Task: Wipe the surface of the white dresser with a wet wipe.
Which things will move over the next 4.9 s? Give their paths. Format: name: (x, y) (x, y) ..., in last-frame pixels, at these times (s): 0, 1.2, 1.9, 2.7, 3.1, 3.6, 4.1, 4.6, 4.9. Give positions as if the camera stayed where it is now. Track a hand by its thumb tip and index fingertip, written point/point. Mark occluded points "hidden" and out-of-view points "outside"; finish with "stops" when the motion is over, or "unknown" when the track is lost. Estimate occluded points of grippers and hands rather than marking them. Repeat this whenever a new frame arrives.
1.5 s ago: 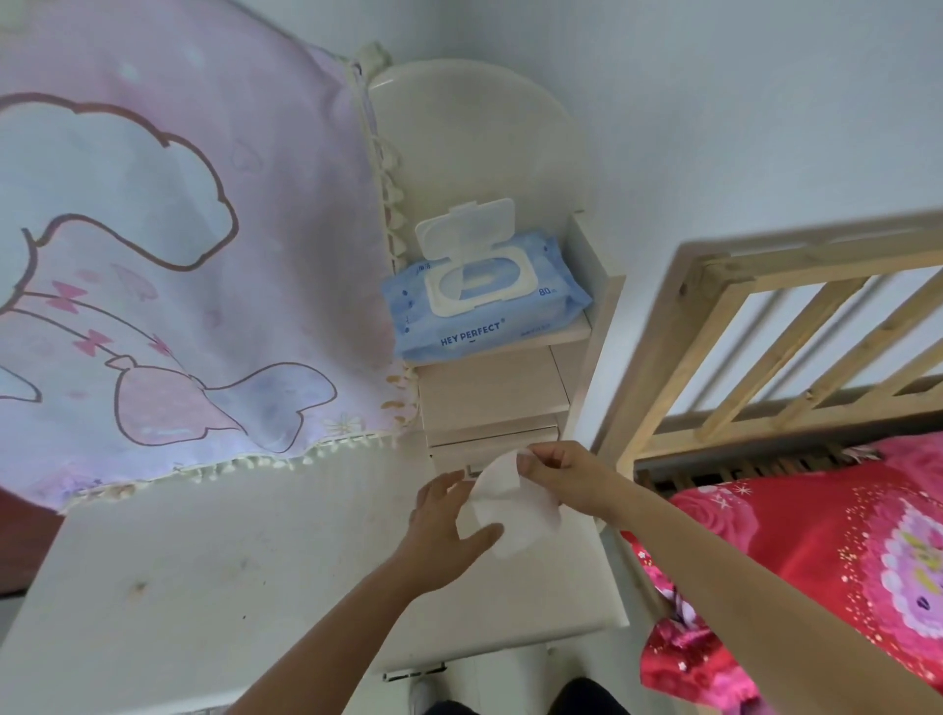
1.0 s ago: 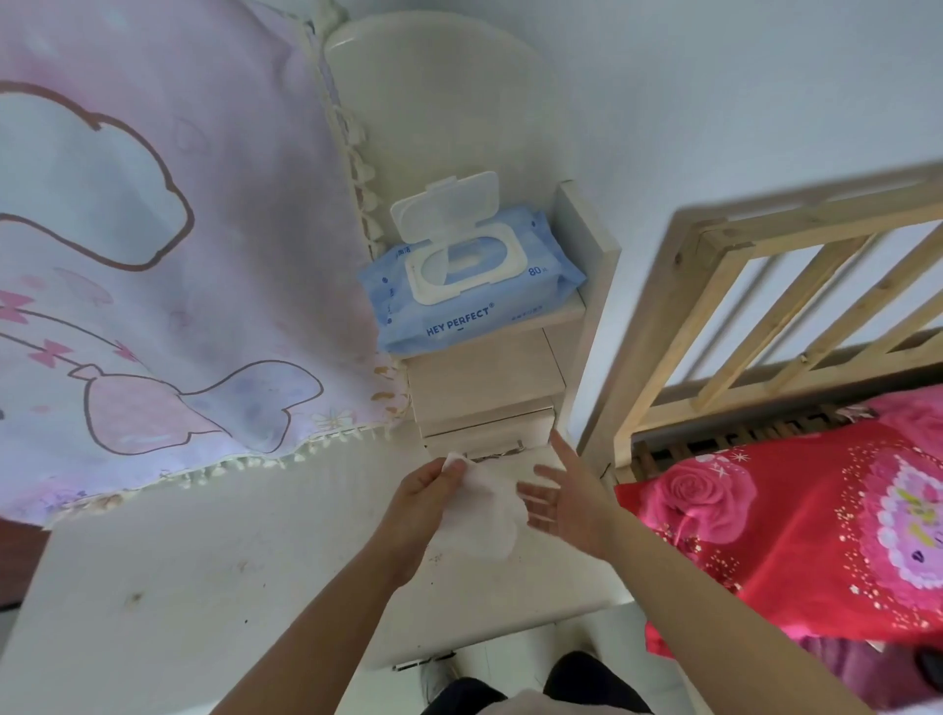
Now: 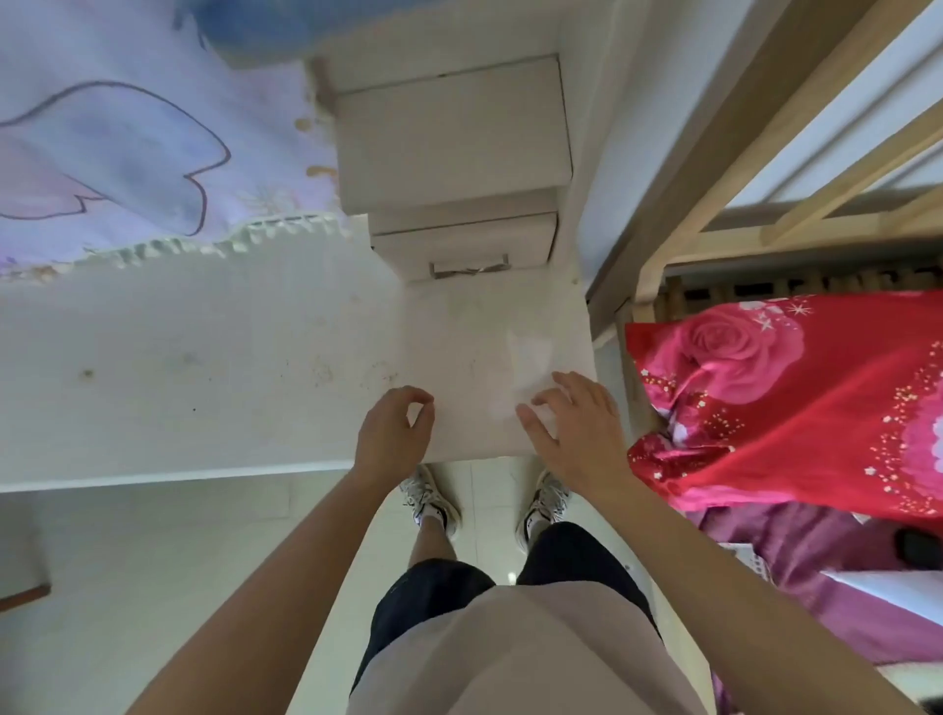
white wet wipe: (480, 413) (516, 273) (524, 287) (545, 350) (347, 363) (458, 310) (544, 385) (339, 376) (447, 371)
left hand: (426, 405)/(431, 399) (310, 358)/(323, 329) (298, 356)/(320, 321) (285, 402)/(293, 364) (280, 422)/(294, 380) (281, 413)/(296, 380) (284, 422)/(296, 382) (234, 419)/(249, 380) (234, 407)/(253, 380)
right hand: (530, 409)/(542, 405) (537, 287)/(545, 261) (550, 296)/(540, 273) (552, 357)/(564, 331) (376, 369)/(359, 338) (473, 356)/(471, 316) (554, 404)/(559, 361) (351, 413)/(352, 380) (440, 401)/(452, 368)

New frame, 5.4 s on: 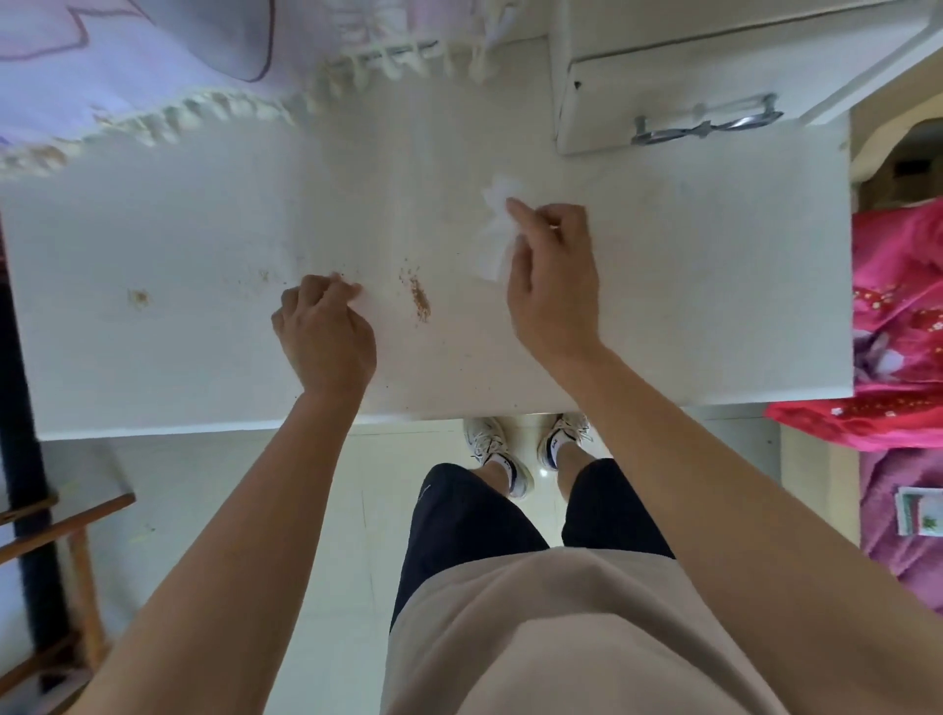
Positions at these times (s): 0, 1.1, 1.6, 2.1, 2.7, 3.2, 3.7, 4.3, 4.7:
white wet wipe: (500, 229) (420, 156) (318, 189) (306, 209) (334, 248) (498, 260) (579, 268) (376, 291) (361, 346)
left hand: (333, 318)/(356, 292) (258, 234)/(287, 197) (247, 255)/(277, 220) (246, 258)/(275, 215) (238, 340)/(243, 288) (250, 381)/(263, 339) (255, 378)/(266, 331) (194, 400)/(199, 350) (172, 406)/(192, 359)
right hand: (529, 245)/(517, 204) (465, 169)/(437, 117) (369, 209)/(333, 174) (359, 231)/(324, 203) (373, 290)/(342, 247) (492, 320)/(499, 268) (577, 321)/(584, 265) (397, 352)/(388, 296) (335, 395)/(361, 346)

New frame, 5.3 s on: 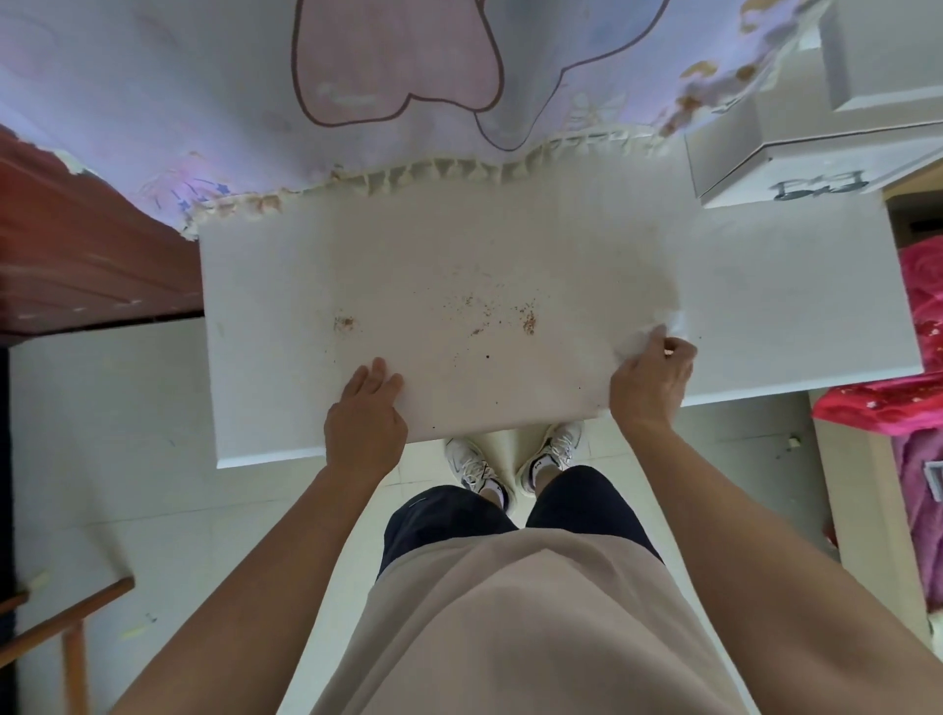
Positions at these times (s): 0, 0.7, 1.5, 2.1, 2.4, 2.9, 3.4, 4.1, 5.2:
white wet wipe: (670, 323) (660, 239) (532, 246) (419, 232) (363, 224) (595, 238) (356, 294) (324, 313) (459, 327)
left hand: (385, 409)/(395, 379) (381, 402)/(394, 366) (272, 341)/(261, 293) (263, 346)/(258, 292) (262, 346)/(260, 293) (279, 392)/(266, 346) (272, 398)/(275, 350) (234, 406)/(256, 370) (229, 422)/(250, 392)
right hand: (638, 368)/(662, 328) (634, 294)/(650, 245) (533, 283)/(543, 237) (524, 239)/(532, 210) (391, 259)/(368, 219) (591, 279)/(604, 240) (386, 330)/(362, 295) (335, 363)/(331, 319) (439, 348)/(455, 321)

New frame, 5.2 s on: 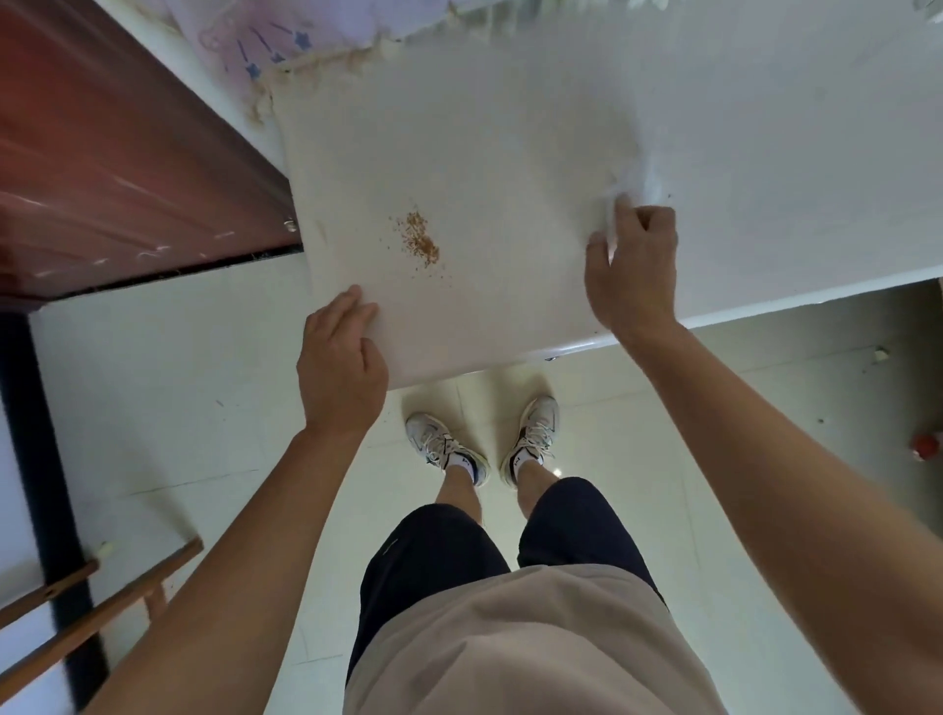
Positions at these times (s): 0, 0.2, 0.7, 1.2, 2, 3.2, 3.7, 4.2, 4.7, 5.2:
white wet wipe: (631, 199) (522, 250) (411, 241) (489, 180) (498, 95) (304, 259) (405, 181) (548, 225) (368, 262) (398, 342)
left hand: (353, 341)/(368, 306) (357, 347)/(370, 311) (360, 347)/(371, 314) (336, 348)/(357, 327) (329, 361)/(354, 334) (273, 334)/(326, 332) (269, 343)/(327, 335) (277, 352)/(331, 346) (269, 346)/(332, 346) (267, 340)/(332, 348)
right hand: (606, 229)/(617, 195) (541, 254)/(526, 227) (430, 277)/(426, 249) (509, 204)/(499, 184) (530, 97)/(521, 90) (324, 275)/(318, 250) (415, 210)/(401, 184) (554, 237)/(556, 204) (392, 278)/(382, 254) (409, 367)/(413, 331)

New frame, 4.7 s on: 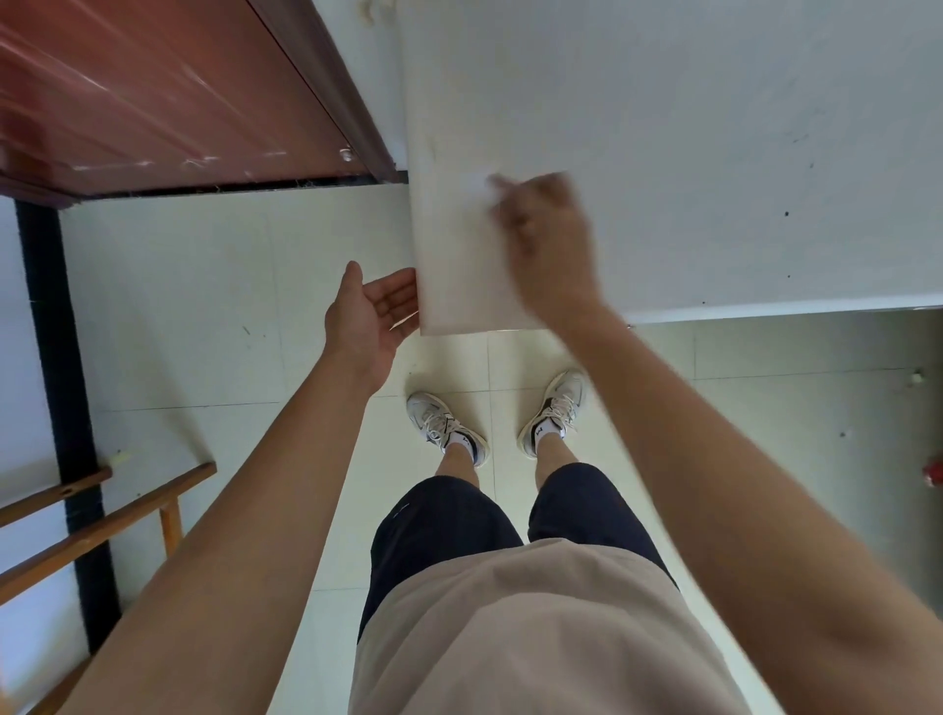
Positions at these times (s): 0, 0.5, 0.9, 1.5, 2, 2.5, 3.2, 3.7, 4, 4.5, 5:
white wet wipe: (485, 190) (495, 283) (467, 175) (502, 271) (122, 121) outside outside outside outside outside outside
left hand: (357, 267)/(419, 279) (356, 261)/(418, 280) (347, 261)/(419, 285) (287, 264)/(336, 284) outside outside outside outside outside outside outside
right hand: (509, 211)/(499, 184) (504, 311)/(511, 274) (486, 191)/(483, 159) (517, 282)/(504, 256) (207, 132)/(151, 90) outside outside outside outside outside outside

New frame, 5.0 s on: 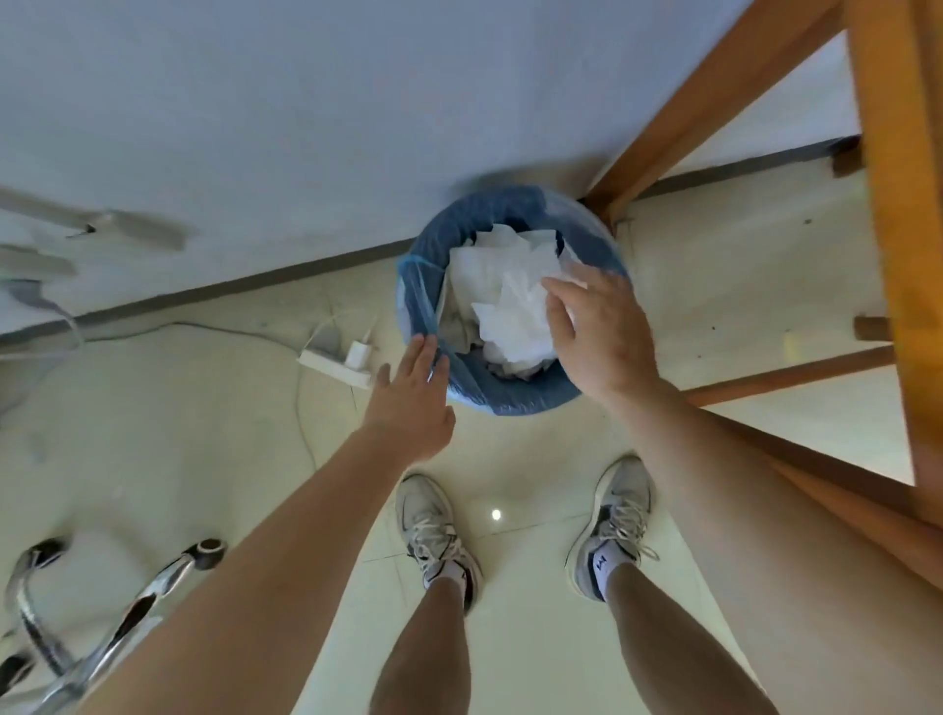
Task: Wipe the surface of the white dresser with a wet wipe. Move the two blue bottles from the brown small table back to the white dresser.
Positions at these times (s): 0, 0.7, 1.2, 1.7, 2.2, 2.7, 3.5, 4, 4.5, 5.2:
right hand: (553, 296)/(548, 274) outside unknown

